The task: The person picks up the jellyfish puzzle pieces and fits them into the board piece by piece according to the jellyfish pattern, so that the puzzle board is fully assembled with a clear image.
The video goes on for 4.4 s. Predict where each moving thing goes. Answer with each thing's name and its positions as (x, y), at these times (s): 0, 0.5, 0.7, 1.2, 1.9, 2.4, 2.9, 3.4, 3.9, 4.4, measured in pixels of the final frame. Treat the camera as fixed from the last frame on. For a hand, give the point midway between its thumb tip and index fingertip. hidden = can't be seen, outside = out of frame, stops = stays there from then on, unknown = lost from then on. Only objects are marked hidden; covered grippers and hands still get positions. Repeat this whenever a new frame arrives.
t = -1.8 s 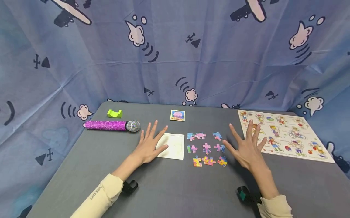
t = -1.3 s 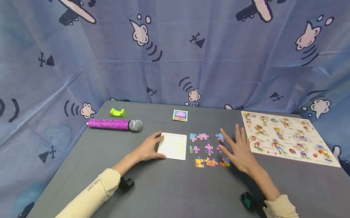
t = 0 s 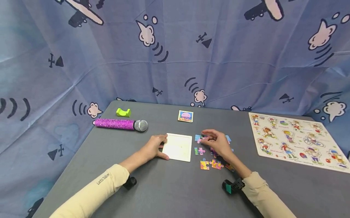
light blue corner puzzle piece with pink tab: (198, 138) (198, 138) (198, 138) (198, 138) (198, 137) (200, 136) (198, 140) (197, 140) (192, 140) (188, 141)
right hand: (208, 136) (206, 137) (206, 137) (206, 137) (207, 137) (208, 135) (207, 139) (206, 140) (201, 139) (197, 139)

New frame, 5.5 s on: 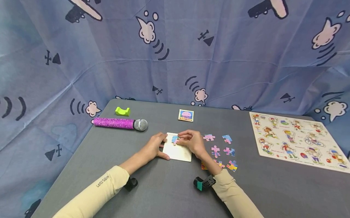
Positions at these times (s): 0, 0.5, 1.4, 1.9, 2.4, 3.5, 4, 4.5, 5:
right hand: (183, 138) (180, 137) (179, 137) (182, 137) (193, 135) (217, 136) (216, 137) (216, 136) (217, 139)

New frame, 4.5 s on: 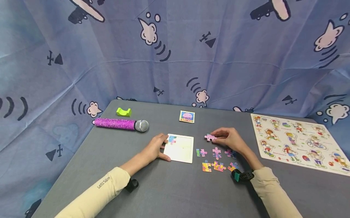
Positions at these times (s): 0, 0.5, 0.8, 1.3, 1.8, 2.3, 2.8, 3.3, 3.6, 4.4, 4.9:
pink edge puzzle piece: (210, 137) (209, 141) (207, 141) (199, 141) (189, 140) (183, 139) (179, 140) stops
right hand: (217, 137) (218, 140) (216, 140) (207, 140) (197, 140) (191, 138) (187, 140) (186, 141) (187, 140) (189, 139) (201, 136)

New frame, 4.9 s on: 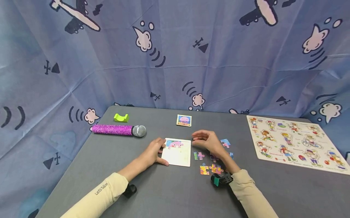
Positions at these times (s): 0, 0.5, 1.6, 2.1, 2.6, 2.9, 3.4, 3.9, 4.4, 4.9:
blue and pink corner puzzle piece: (225, 143) hidden (225, 143) (226, 144) (222, 144) (218, 145) (209, 144) (197, 145) (187, 144) (184, 144)
right hand: (198, 139) (216, 137) (233, 141) (235, 142) (232, 144) (227, 144) (219, 144) (207, 144) (196, 144) (193, 144)

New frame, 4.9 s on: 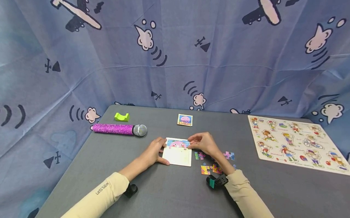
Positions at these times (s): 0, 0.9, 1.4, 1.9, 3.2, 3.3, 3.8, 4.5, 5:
green and pink edge puzzle piece: (200, 156) (200, 156) (200, 156) (200, 156) (201, 153) (200, 153) (190, 151) (177, 149) (171, 149)
right hand: (194, 144) (193, 145) (193, 144) (202, 146) (209, 152) (209, 152) (198, 150) (185, 148) (179, 149)

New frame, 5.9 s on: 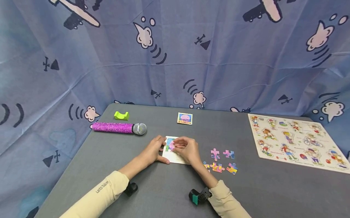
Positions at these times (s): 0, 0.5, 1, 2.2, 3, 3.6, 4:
pink and purple cross-shaped puzzle piece: (215, 154) (215, 154) (215, 154) (215, 154) (214, 150) (207, 149) (203, 148)
right hand: (179, 145) (187, 144) (198, 144) (223, 153) (222, 150) (217, 148) (211, 147)

